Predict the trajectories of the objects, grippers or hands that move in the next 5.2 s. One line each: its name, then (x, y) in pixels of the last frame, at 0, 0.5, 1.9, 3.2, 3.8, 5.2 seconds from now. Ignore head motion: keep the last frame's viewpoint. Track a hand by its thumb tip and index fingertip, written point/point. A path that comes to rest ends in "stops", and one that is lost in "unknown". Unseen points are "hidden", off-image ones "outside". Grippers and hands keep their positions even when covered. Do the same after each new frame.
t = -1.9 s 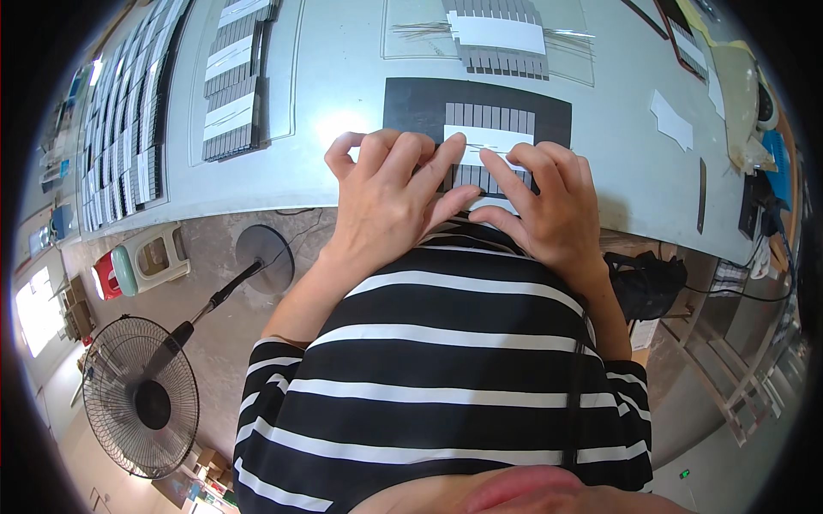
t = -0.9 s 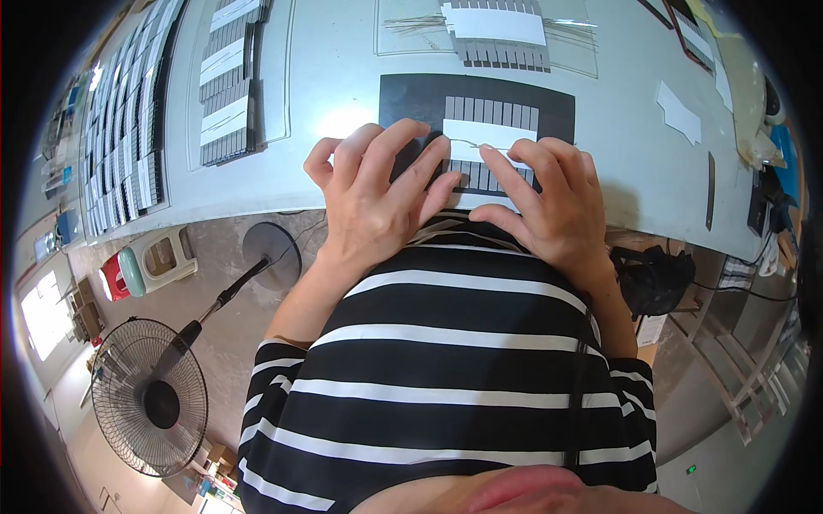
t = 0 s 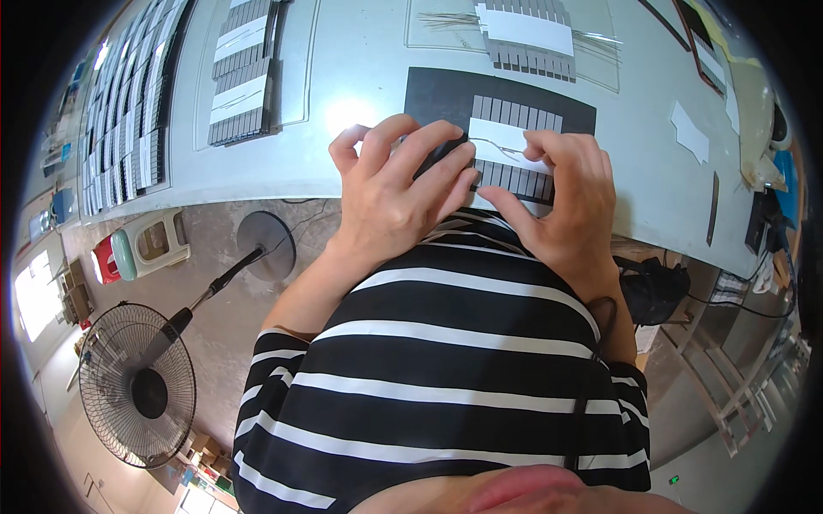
left hand: (461, 171)/(466, 151) (468, 175)/(467, 155) (468, 134)/(490, 105) (452, 161)/(464, 140) (481, 157)/(486, 129) (489, 187)/(493, 134)
right hand: (490, 187)/(520, 135) (514, 145)/(504, 109) (510, 144)/(502, 103) (528, 184)/(525, 155) (526, 185)/(521, 155) (772, 210)/(773, 202)

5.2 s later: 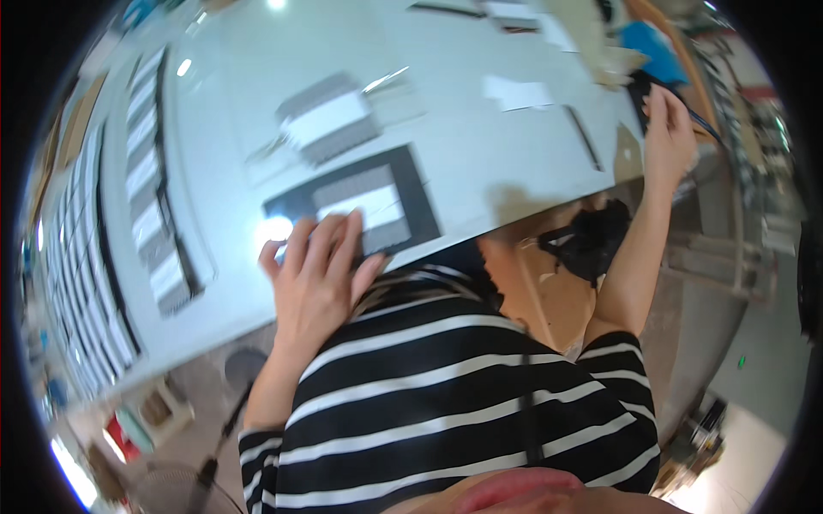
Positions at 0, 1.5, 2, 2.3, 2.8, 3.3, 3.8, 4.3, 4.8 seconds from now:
left hand: (373, 258)/(350, 217) (378, 250)/(356, 213) (391, 249)/(364, 212) (393, 249)/(365, 215) (389, 253)/(368, 213) (369, 254)/(351, 210) (354, 263)/(343, 222) (358, 257)/(348, 219) (374, 267)/(354, 230)
right hand: (645, 89)/(643, 82) (541, 126)/(535, 118) (391, 205)/(394, 203) (392, 208)/(394, 203) (389, 193)/(403, 145) (701, 82)/(699, 80) (664, 43)/(666, 36) (645, 35)/(661, 41) (658, 47)/(666, 47)

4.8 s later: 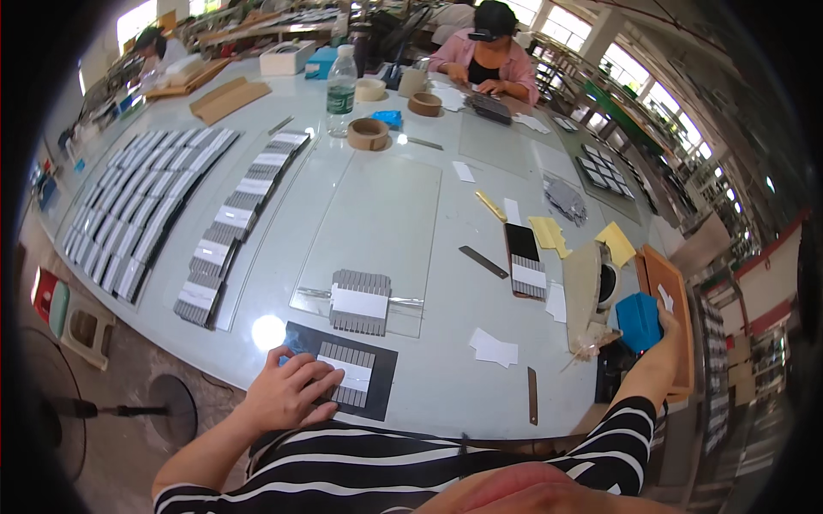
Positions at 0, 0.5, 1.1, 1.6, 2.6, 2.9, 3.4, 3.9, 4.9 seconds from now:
gray strip bundle with white band and wire: (345, 374) (356, 360) (315, 385) (361, 235) (352, 246) (352, 246) (352, 246) (352, 246) hidden
gray strip bundle with white band and wire: (360, 303) (360, 303) (360, 303) (360, 303) (369, 301) (365, 313) (356, 369) stops
left hand: (334, 406)/(338, 374) (356, 402)/(359, 357) (306, 394)/(325, 382) (345, 235)/(363, 231) (332, 299)/(331, 291) (327, 301)/(324, 296) (314, 378)/(316, 358) (334, 420)/(344, 378) unknown
right hand: (660, 310)/(669, 309) (631, 205)/(642, 201) (444, 300)/(447, 290) (404, 320)/(404, 301) (424, 315)/(431, 315) (422, 326)/(429, 327) (408, 388)/(415, 381) (364, 373)/(362, 353) (347, 419)/(370, 379)

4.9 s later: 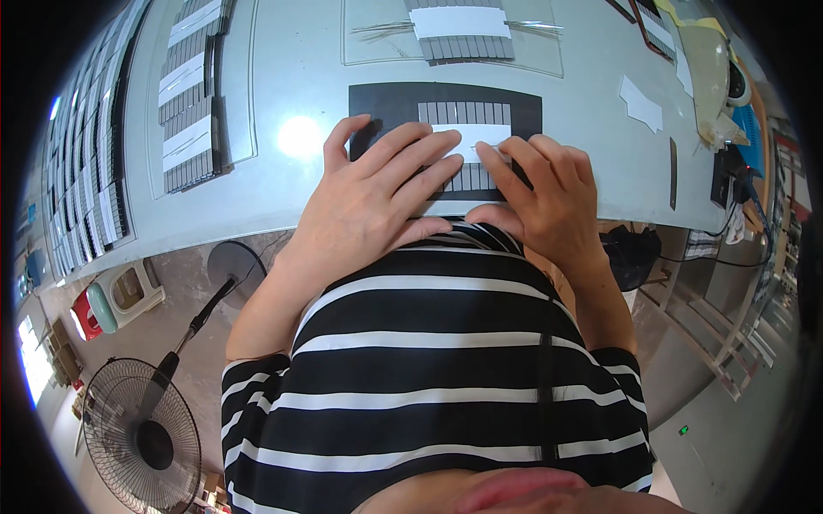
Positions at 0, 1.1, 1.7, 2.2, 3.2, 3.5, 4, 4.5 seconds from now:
right hand: (466, 215)/(489, 151) (455, 219)/(470, 155) (454, 220)/(467, 159) (452, 226)/(460, 159) (454, 225)/(459, 156) (455, 228)/(460, 161) (462, 222)/(478, 153) (691, 127)/(693, 125)

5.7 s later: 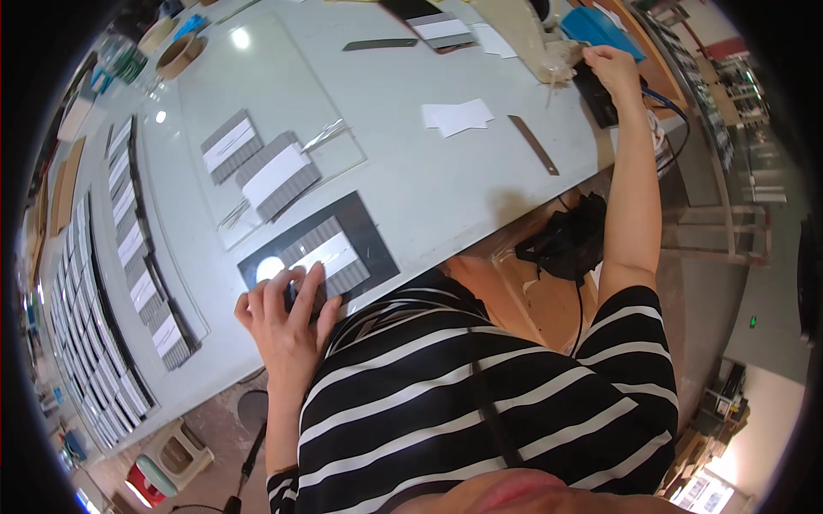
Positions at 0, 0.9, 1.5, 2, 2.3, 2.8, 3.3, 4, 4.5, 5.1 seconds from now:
gray strip bundle with white band and wire: (327, 258) (335, 254) (337, 254) (345, 283) (308, 291) (240, 132) (234, 134) stops
gray strip bundle with white band and wire: (276, 176) (276, 176) (276, 176) (276, 176) (276, 176) (276, 176) (276, 176) (276, 176) (276, 176) (284, 200)
left hand: (335, 300)/(318, 269) (358, 287)/(338, 256) (354, 287)/(338, 257) (362, 325)/(348, 282) (306, 315)/(311, 290) (234, 154)/(235, 133) (228, 204)/(229, 184) (251, 204)/(244, 203) (252, 206)/(245, 205) (260, 226)/(251, 223)
right hand: (580, 48)/(584, 53) (364, 245)/(358, 236) (362, 244)/(357, 208) (366, 185)/(373, 153) (387, 179)/(390, 153) (382, 190)/(383, 172) (345, 129)/(335, 116) (343, 145)/(344, 142) (349, 140)/(344, 133) (344, 158)/(340, 152)

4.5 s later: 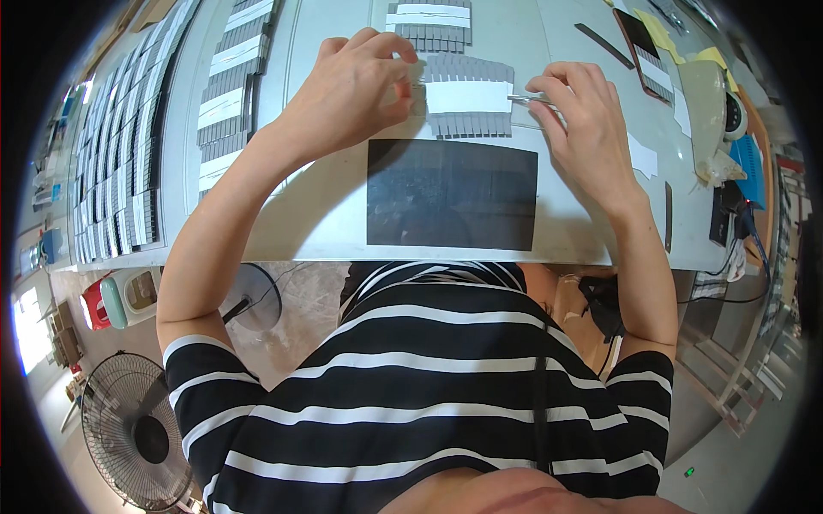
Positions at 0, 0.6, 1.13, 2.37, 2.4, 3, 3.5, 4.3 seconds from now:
gray strip bundle with white band and wire: (468, 98) (462, 110) (465, 142) (463, 199) stops
left hand: (402, 93)/(393, 87) (397, 116)/(390, 107) (401, 146)/(392, 142) (437, 263)/(453, 212) (437, 263)/(452, 211) (437, 266)/(454, 213) (436, 266)/(424, 216) (448, 236)/(440, 199)
right hand: (541, 100)/(540, 92) (524, 111)/(526, 104) (527, 150)/(528, 147) (479, 227)/(490, 178) (481, 238)/(502, 179) (471, 261)/(484, 202) (460, 266)/(474, 207) (460, 267)/(467, 205)

